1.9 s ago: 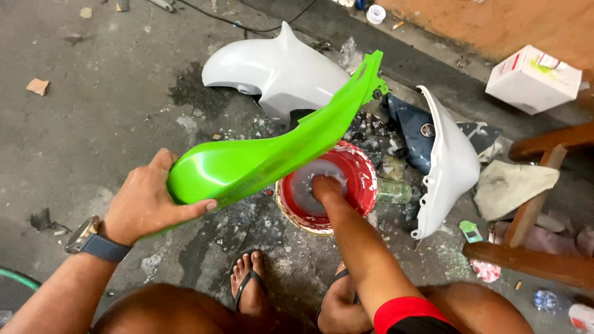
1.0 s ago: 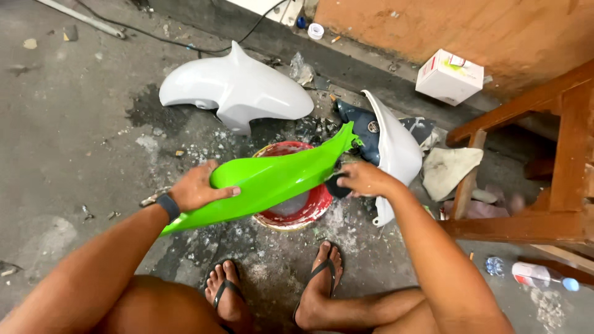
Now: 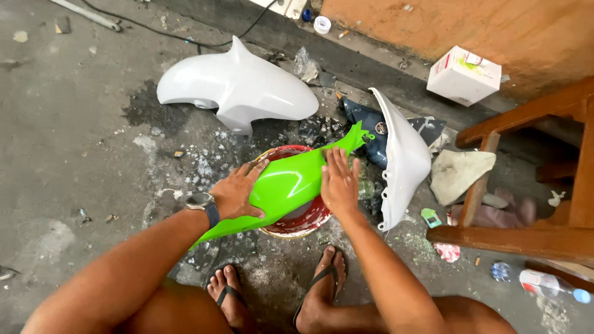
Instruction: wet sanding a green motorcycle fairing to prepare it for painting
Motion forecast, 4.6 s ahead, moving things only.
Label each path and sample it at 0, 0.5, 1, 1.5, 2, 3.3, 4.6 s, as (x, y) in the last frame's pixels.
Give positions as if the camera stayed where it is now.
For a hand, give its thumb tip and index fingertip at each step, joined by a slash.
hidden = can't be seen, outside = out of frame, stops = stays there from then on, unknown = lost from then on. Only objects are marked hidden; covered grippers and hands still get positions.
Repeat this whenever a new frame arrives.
green motorcycle fairing: (283, 187) (282, 186) (279, 186) (273, 183) (276, 175) (287, 177) (283, 186)
small piece of sandpaper: (330, 154) (325, 149) (316, 148) (294, 157) (284, 166) (326, 134) (344, 179)
left hand: (263, 218)/(263, 161) (264, 216)/(263, 158) (267, 217)/(266, 161) (274, 213)/(268, 160) (271, 206)/(268, 158) (278, 209)/(266, 158) (269, 227)/(248, 166)
right hand: (324, 165)/(330, 151) (310, 157)/(328, 145) (291, 155)/(319, 146) (276, 170)/(301, 154) (264, 179)/(291, 163) (312, 137)/(333, 129) (351, 176)/(350, 179)

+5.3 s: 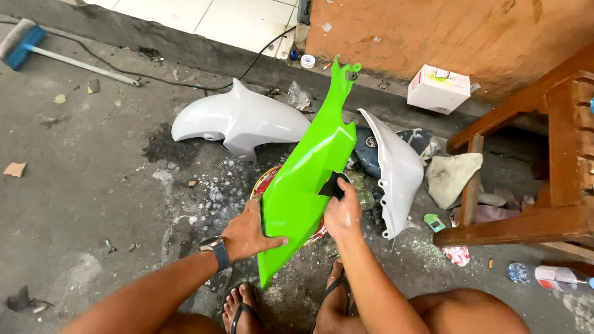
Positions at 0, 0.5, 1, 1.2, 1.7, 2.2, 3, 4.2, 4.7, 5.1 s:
green motorcycle fairing: (302, 181) (294, 175) (301, 188) (305, 188) (323, 195) (328, 198) (275, 206) (290, 203) stops
small piece of sandpaper: (333, 186) (321, 199) (332, 203) (335, 203) (350, 196) (360, 194) (307, 213) (331, 164) (323, 166) (328, 156)
left hand: (288, 243)/(258, 196) (291, 191)/(276, 203) (294, 207)/(285, 212) (297, 221)/(287, 213) (305, 250)/(298, 209) (303, 254)/(296, 218) (252, 239)/(228, 203) (287, 232)/(284, 182) stops
right hand: (338, 178)/(333, 173) (328, 192)/(321, 190) (334, 190)/(330, 199) (337, 189)/(333, 199) (357, 187)/(352, 194) (367, 188)/(364, 193) (312, 206)/(313, 206) (338, 163)/(330, 159) (330, 176)/(321, 169) (317, 173)/(329, 157)

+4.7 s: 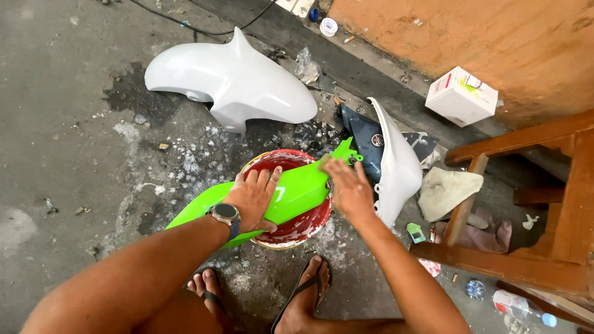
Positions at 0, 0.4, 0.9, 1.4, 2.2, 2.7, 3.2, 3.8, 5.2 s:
small piece of sandpaper: (328, 163) (336, 153) (310, 171) (327, 163) (321, 170) (345, 150) (342, 157) (319, 172) (332, 161)
right hand: (334, 178)/(325, 166) (320, 172)/(336, 154) (279, 201)/(308, 177) (298, 184)/(325, 164) (293, 195)/(320, 174) (321, 161)/(344, 150) (311, 168)/(337, 156) (291, 196)/(318, 174) (300, 176)/(329, 161)

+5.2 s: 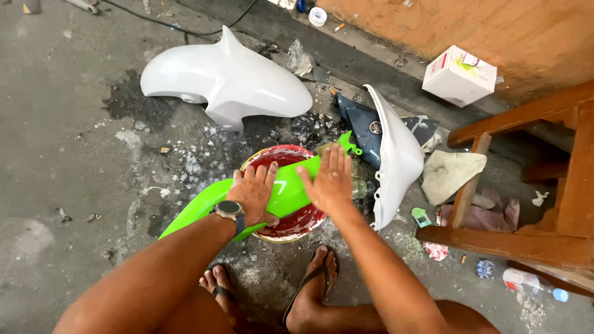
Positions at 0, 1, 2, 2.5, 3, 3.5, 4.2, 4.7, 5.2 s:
small piece of sandpaper: (328, 150) (318, 163) (334, 147) (332, 162) (330, 162) (329, 159) (312, 170) (344, 143) (323, 168)
right hand: (297, 167)/(326, 150) (288, 183)/(317, 167) (314, 156)/(336, 148) (310, 170)/(332, 161) (311, 170)/(332, 160) (312, 158)/(336, 151) (298, 174)/(315, 155) (335, 148)/(337, 140) (334, 189)/(322, 161)

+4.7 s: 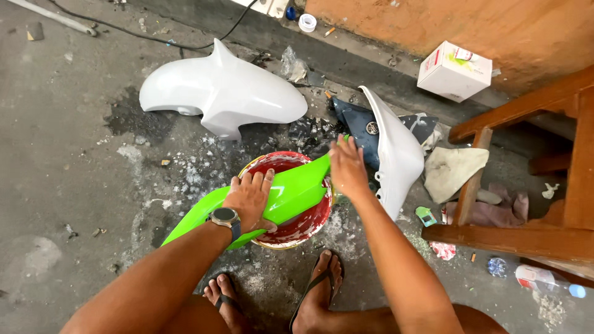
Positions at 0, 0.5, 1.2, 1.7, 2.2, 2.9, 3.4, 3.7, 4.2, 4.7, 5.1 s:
small piece of sandpaper: (340, 146) (321, 171) (318, 162) (303, 180) (332, 151) (339, 148) (313, 169) (321, 162) (307, 177) (282, 197) (280, 194)
right hand: (331, 151)/(333, 143) (332, 191)/(318, 164) (318, 178)/(311, 166) (305, 196)/(297, 181) (330, 165)/(326, 152) (337, 156)/(334, 148) (310, 184)/(307, 169) (321, 177)/(318, 162) (304, 195)/(301, 181) (281, 218)/(275, 203) (276, 219)/(271, 203)

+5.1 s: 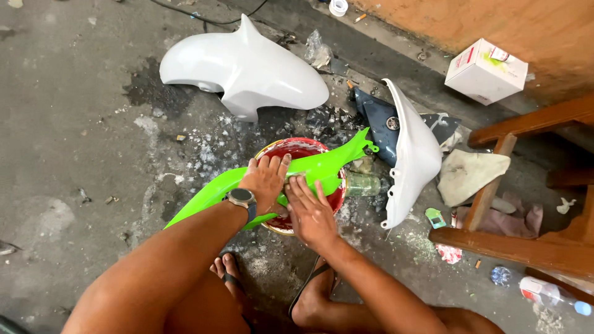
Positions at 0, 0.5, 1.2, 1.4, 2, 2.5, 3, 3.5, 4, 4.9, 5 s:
green motorcycle fairing: (291, 176) (272, 191) (266, 189) (265, 188) (268, 179) (268, 185) (266, 183) (269, 178) (267, 182) stops
small piece of sandpaper: (294, 181) (335, 158) (284, 181) (299, 169) (256, 189) (298, 154) (288, 152) (262, 183) (277, 183) (330, 143) (337, 138)
left hand: (285, 208)/(288, 155) (248, 215)/(230, 155) (234, 207)/(213, 173) (235, 208)/(213, 175) (235, 209)/(209, 179) stops
right hand: (288, 205)/(284, 188) (335, 172)/(333, 158) (281, 200)/(279, 181) (291, 188)/(291, 169) (255, 210)/(247, 192) (291, 170)/(293, 154) (281, 169)/(283, 153) (256, 205)/(257, 187) (281, 200)/(274, 184) (318, 159)/(317, 147) (334, 145)/(334, 136)

